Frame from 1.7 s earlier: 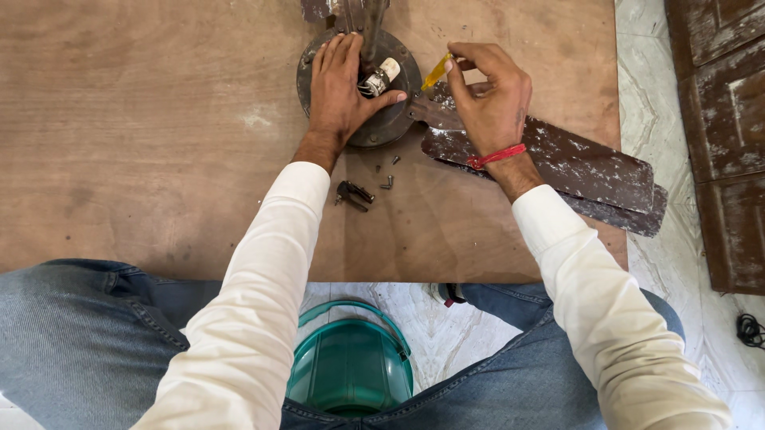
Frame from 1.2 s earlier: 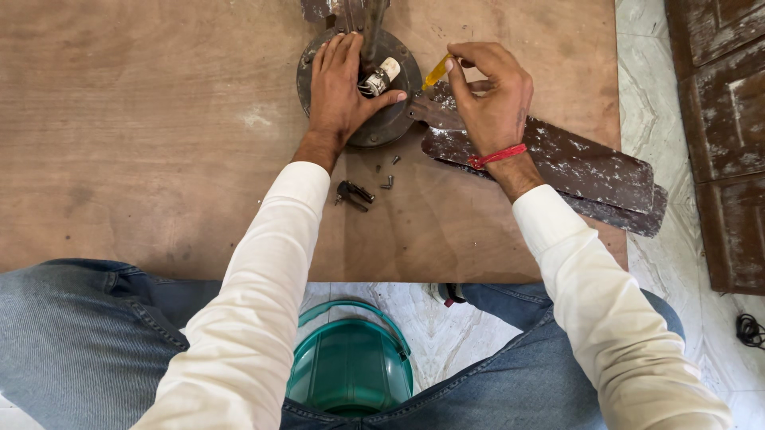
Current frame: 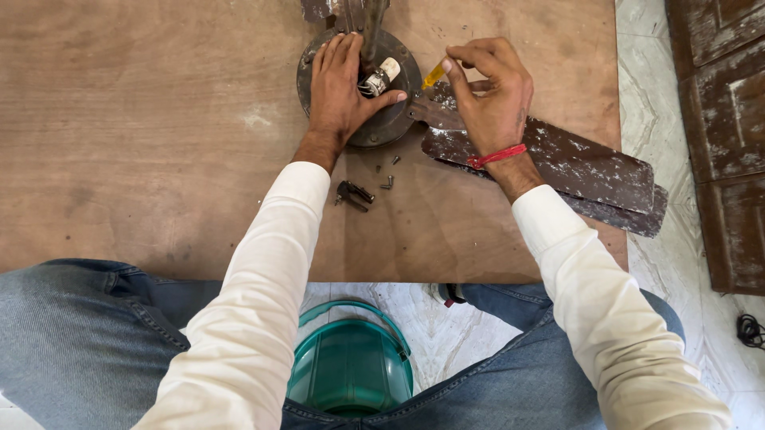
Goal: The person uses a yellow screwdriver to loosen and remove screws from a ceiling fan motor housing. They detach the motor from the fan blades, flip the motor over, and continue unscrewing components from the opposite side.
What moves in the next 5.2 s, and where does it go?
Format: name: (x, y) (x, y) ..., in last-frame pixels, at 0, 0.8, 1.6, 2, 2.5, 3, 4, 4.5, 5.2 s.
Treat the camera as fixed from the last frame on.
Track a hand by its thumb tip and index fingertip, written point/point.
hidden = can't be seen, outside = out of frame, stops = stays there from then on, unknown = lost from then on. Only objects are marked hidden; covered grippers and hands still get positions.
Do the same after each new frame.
yellow screwdriver: (435, 74) (437, 72) (436, 73) (435, 76) (435, 76) (437, 74) (435, 74) (434, 82) (442, 104)
right hand: (448, 60)/(448, 48) (451, 60)/(447, 45) (450, 59)/(447, 46) (447, 61)/(446, 47) (447, 61)/(448, 49) (448, 60)/(451, 45) (447, 64)/(453, 44) (447, 68)/(447, 47) (419, 104)/(423, 89)

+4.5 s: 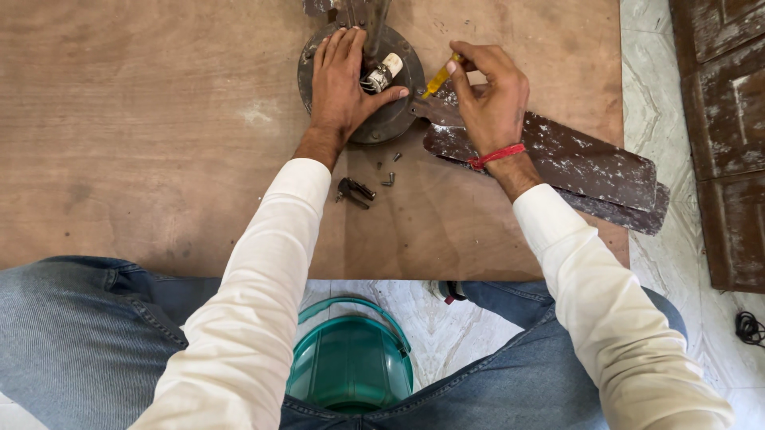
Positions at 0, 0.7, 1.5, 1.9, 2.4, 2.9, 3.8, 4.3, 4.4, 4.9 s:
yellow screwdriver: (439, 79) (446, 101) (424, 137) (430, 142) (438, 148) (445, 154) (480, 120) (467, 99) (464, 98) (454, 94)
brown paint-speckled fan blade: (553, 153) (553, 153) (553, 153) (553, 153) (564, 159) (561, 167) stops
left hand: (405, 96)/(359, 30) (402, 95)/(360, 31) (404, 94)/(360, 30) (405, 90)/(356, 28) (403, 88)/(353, 28) (406, 75)/(357, 13) outside/(383, 9) (444, 0)/(405, 42) outside/(407, 45) (439, 8)/(401, 56)
right hand: (452, 65)/(452, 43) (422, 101)/(427, 85) (401, 146)/(401, 138) (381, 183)/(383, 174) (426, 147)/(427, 148) (430, 158)/(428, 151) (469, 102)/(475, 82) (483, 83)/(491, 74) (476, 82)/(487, 74) (459, 89)/(466, 71)

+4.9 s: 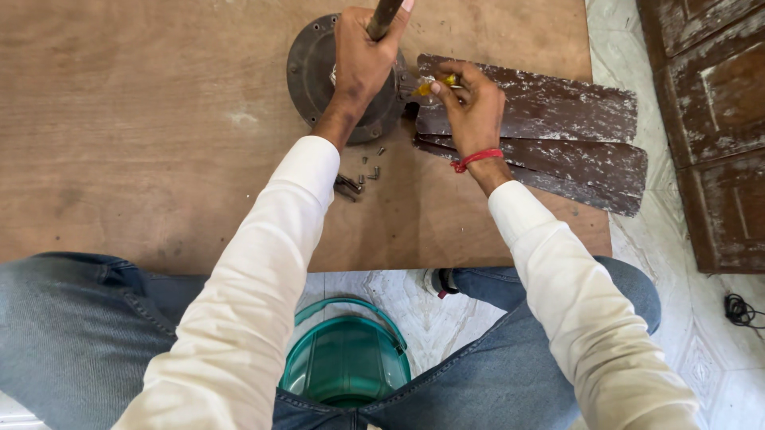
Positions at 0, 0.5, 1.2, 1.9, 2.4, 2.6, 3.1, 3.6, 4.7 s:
yellow screwdriver: (429, 87) (425, 89) (415, 91) stops
left hand: (408, 2)/(374, 51) (405, 10)/(379, 47) (402, 17)/(373, 48) (398, 20)/(376, 55) stops
right hand: (434, 83)/(439, 64) (433, 85)/(436, 72) (422, 84)/(424, 69) (419, 84)/(420, 58) (417, 82)/(422, 63) (421, 80)/(422, 62) (421, 86)/(423, 67) (419, 88)/(424, 70) (425, 83)/(427, 63)

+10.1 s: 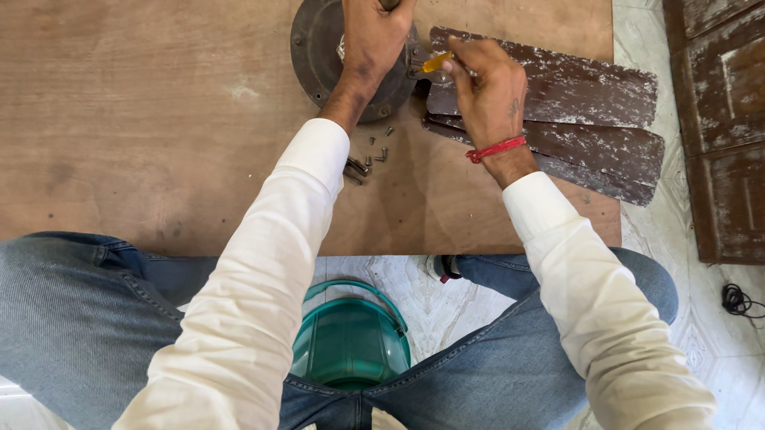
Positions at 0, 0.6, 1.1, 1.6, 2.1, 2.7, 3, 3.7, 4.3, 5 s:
left hand: outside/(387, 26) outside/(388, 25) outside/(388, 27) outside/(387, 24) outside/(390, 25) outside/(389, 26) outside/(386, 25) outside/(386, 22) outside/(384, 18) outside/(402, 16)

